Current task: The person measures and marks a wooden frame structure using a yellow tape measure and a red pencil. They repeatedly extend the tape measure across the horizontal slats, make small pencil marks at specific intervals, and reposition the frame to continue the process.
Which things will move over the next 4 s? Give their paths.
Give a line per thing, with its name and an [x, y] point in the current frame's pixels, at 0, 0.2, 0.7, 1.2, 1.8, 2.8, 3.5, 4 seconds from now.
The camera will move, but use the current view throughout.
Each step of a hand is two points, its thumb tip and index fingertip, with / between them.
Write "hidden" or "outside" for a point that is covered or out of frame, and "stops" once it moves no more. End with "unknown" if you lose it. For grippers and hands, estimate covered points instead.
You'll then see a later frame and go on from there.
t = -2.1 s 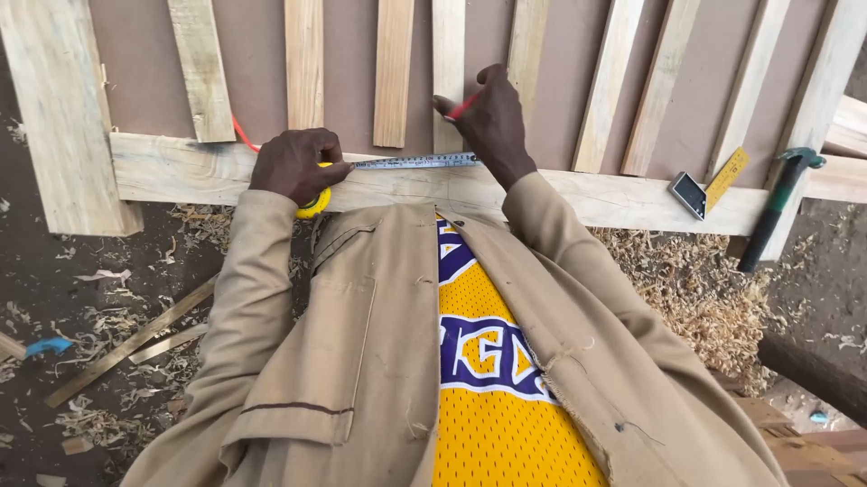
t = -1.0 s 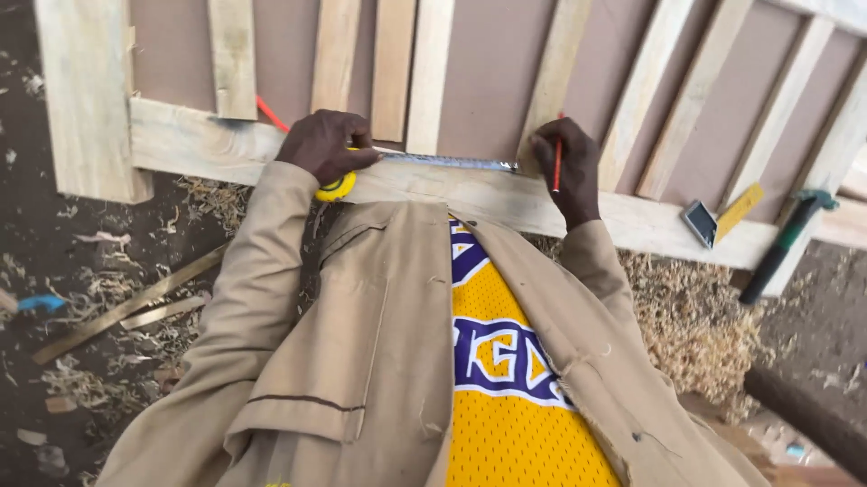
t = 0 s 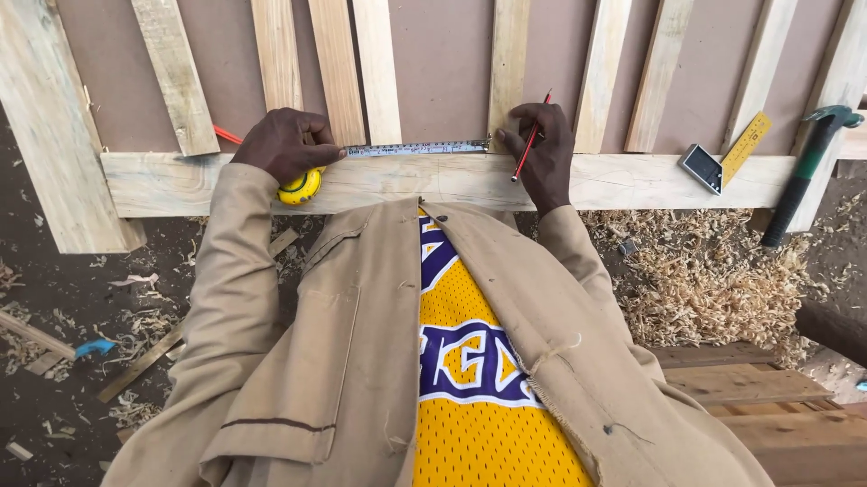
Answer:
yellow tape measure: [299, 187] [298, 186] [295, 183] [292, 183] [299, 177] [337, 177] [376, 143] [398, 124]
red pencil: [530, 139] [529, 139] [517, 140] [517, 137] [511, 139] [509, 137] [507, 140] [511, 134]
pale white wooden slat: [377, 68] [377, 68] [377, 68] [377, 68] [377, 68] [377, 68] [363, 6] outside
left hand: [336, 156]/[335, 157] [335, 155]/[334, 156] [334, 156]/[331, 156] [332, 154]/[327, 154] [335, 148]/[329, 148] [368, 141]/[352, 143] [404, 83]/[353, 65] [392, 77]/[355, 47]
right hand: [495, 129]/[515, 114] [498, 127]/[515, 113] [497, 134]/[499, 125] [493, 140]/[496, 126] [490, 145]/[494, 128] [491, 146]/[496, 134] [485, 146]/[494, 130] [483, 146]/[493, 130]

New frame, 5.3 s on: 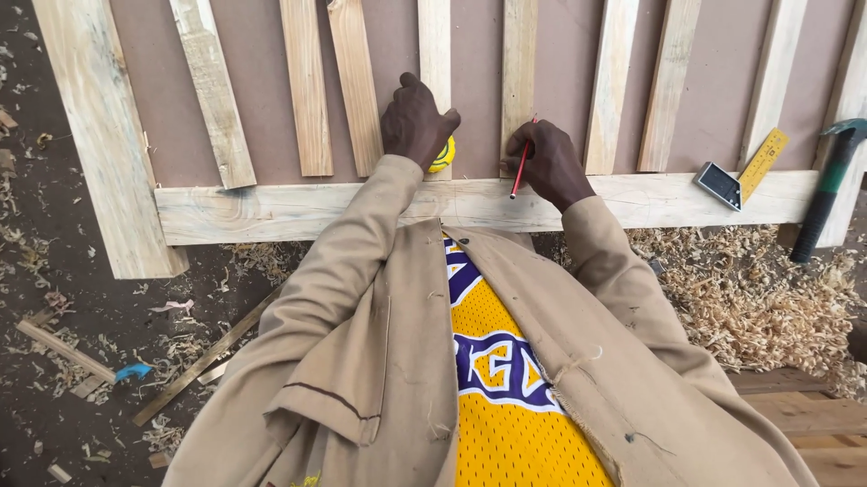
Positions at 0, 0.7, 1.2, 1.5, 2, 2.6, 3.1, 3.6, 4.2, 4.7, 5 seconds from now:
yellow tape measure: [442, 156] [431, 226] [347, 209] [367, 202] [376, 207] [351, 184] [382, 178] [382, 185] [431, 174] [422, 172] [409, 214]
red pencil: [523, 160] [485, 193] [550, 152] [530, 157] [510, 158] [512, 158] [510, 162] [508, 164] [507, 161] [510, 158] [513, 170]
pale white wooden slat: [435, 70] [432, 88] [432, 88] [432, 88] [432, 88] [432, 88] [432, 88] [432, 88] [429, 90] [416, 86] [413, 98]
left hand: [455, 111]/[418, 96] [501, 206]/[477, 142] [393, 174]/[382, 172] [403, 166]/[401, 169] [404, 167]/[406, 167] [398, 145]/[390, 144] [424, 138]/[444, 130] [426, 141]/[424, 144] [450, 116]/[418, 98] [451, 114]/[400, 87] [462, 142]/[438, 104]
right hand: [512, 165]/[513, 159] [462, 199]/[460, 181] [516, 141]/[524, 137] [510, 154]/[515, 142] [499, 156]/[508, 153] [511, 154]/[509, 153] [512, 158]/[510, 156] [510, 161]/[507, 157] [505, 158]/[507, 156] [509, 158]/[510, 153] [483, 151]/[495, 160]

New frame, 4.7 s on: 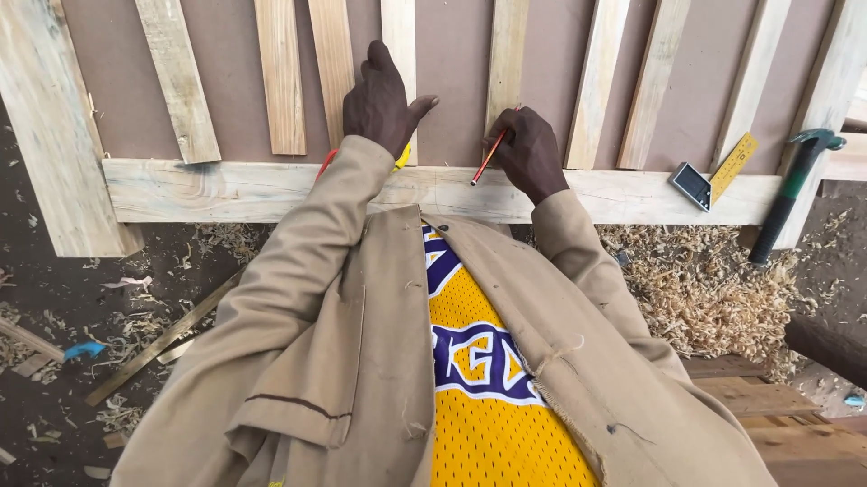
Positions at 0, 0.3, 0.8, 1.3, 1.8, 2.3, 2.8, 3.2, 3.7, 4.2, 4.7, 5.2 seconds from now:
yellow tape measure: [402, 157] [389, 202] [389, 208] [307, 196] [323, 196] [337, 201] [334, 198] [334, 202] [341, 209] [341, 204] [340, 205] [332, 211]
red pencil: [493, 147] [498, 162] [511, 165] [512, 157] [495, 161] stops
left hand: [435, 97]/[382, 65] [448, 130]/[423, 87] [440, 181]/[423, 149] [353, 162]/[348, 165] [362, 159]/[359, 160] [363, 157]/[365, 155] [367, 160]/[377, 158] [368, 160]/[382, 157] [367, 165]/[377, 165] [365, 166]/[383, 162] [365, 168]/[380, 163] [364, 167]/[375, 165]
right hand: [492, 148]/[494, 143] [468, 140]/[480, 150] [459, 157]/[464, 157] [488, 142]/[487, 129] [484, 152]/[484, 142] stops

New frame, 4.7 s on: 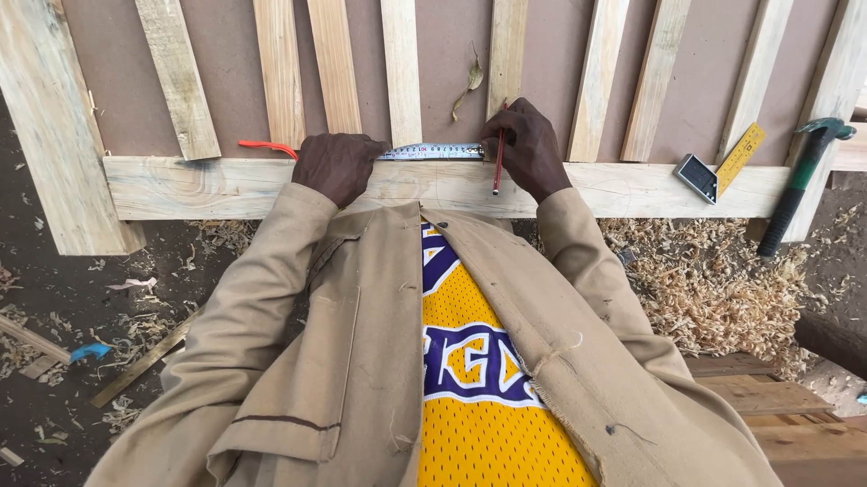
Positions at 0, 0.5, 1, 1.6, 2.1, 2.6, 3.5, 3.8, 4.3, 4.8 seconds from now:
yellow tape measure: [341, 198] [333, 204] [382, 132] [406, 105] [403, 104] [395, 206] [291, 200] [290, 192] [301, 194] [307, 200]
red pencil: [500, 150] [499, 149] [500, 148] [497, 150] [496, 148] [478, 168] [559, 146] [519, 147] [506, 151] [504, 151]
left hand: [366, 160]/[382, 155] [365, 159]/[376, 157] [405, 57]/[369, 49] [427, 48]/[389, 3] [430, 49]/outside [455, 148]/[401, 56] [340, 155]/[341, 155] [331, 147]/[335, 150] [339, 150]/[337, 151] [338, 155]/[338, 154]
right hand: [482, 144]/[483, 136] [483, 142]/[485, 134] [492, 141]/[487, 136] [489, 140]/[485, 136] [487, 140]/[483, 135] [439, 162]/[430, 146] [523, 125]/[525, 123] [492, 134]/[494, 129] [478, 145]/[485, 129] [478, 150]/[482, 133]

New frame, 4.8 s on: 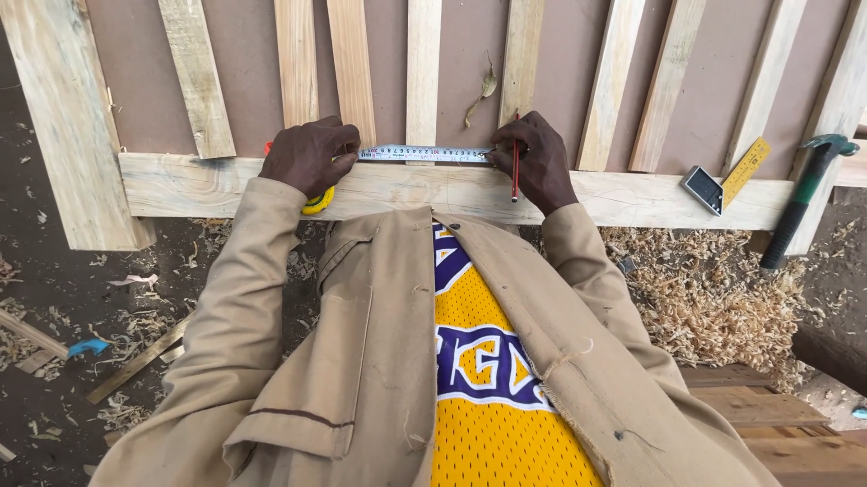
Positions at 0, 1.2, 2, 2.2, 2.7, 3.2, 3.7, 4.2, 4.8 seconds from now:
yellow tape measure: [318, 202] [353, 202] [354, 206] [355, 205] [358, 206] [363, 206] [365, 207] [358, 206] [342, 194]
red pencil: [516, 158] [514, 161] [515, 162] [515, 161] [515, 162] [515, 160] [514, 160] [520, 160] [469, 186]
left hand: [350, 158]/[351, 156] [382, 157]/[387, 161] [382, 159]/[393, 159] [383, 158]/[393, 158] [385, 160]/[391, 163] [391, 156]/[390, 167] [392, 154]/[388, 173] [390, 158]/[385, 175] [374, 144]/[381, 152]
right hand: [490, 156]/[495, 140] [487, 162]/[492, 143] [488, 161]/[492, 141] [488, 161]/[493, 142] [489, 162]/[492, 142] [488, 158]/[493, 141] [490, 158]/[491, 140] [495, 147]/[495, 133] [436, 174]/[430, 170]

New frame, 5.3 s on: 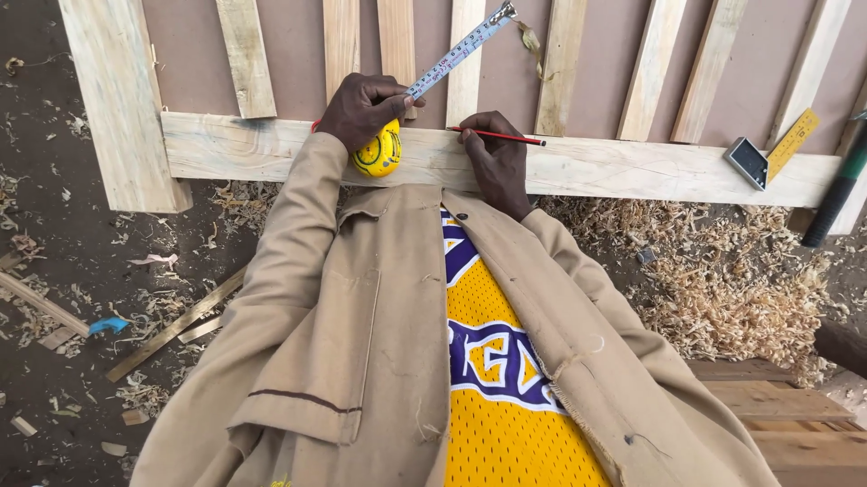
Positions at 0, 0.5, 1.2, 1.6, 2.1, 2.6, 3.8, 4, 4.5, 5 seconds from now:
yellow tape measure: [378, 152] [374, 150] [377, 147] [380, 148] [369, 187] [304, 199] [192, 87] [191, 87] [203, 87] [197, 126]
red pencil: [499, 135] [496, 137] [498, 138] [502, 139] [550, 149] [524, 151] [295, 85] [300, 88] [364, 88] [429, 108]
tan wooden slat with knot: [397, 51] [397, 51] [397, 51] [397, 51] [397, 51] [397, 51] [397, 51] [397, 51] outside outside
tan wooden slat: [341, 49] [341, 49] [341, 49] [341, 49] [341, 49] [341, 49] [295, 5] outside outside outside
grey-stained wooden slat: [247, 58] [247, 58] [247, 58] [247, 58] [247, 58] [247, 58] [192, 2] outside outside outside
left hand: [413, 98]/[418, 109] [410, 96]/[415, 110] [412, 95]/[421, 100] [416, 97]/[423, 101] [335, 129]/[355, 125] [261, 161]/[275, 142] [217, 15]/[180, 10] [221, 20]/[170, 7] [230, 20]/outside [213, 18]/[153, 9]
right hand: [468, 131]/[462, 129] [465, 134]/[459, 134] [469, 134]/[461, 138] [474, 135]/[465, 137] [527, 128]/[513, 126] [495, 126]/[488, 124] [286, 69]/[319, 61] [283, 66]/[320, 54] [347, 64]/[387, 47] [411, 55]/[403, 64]

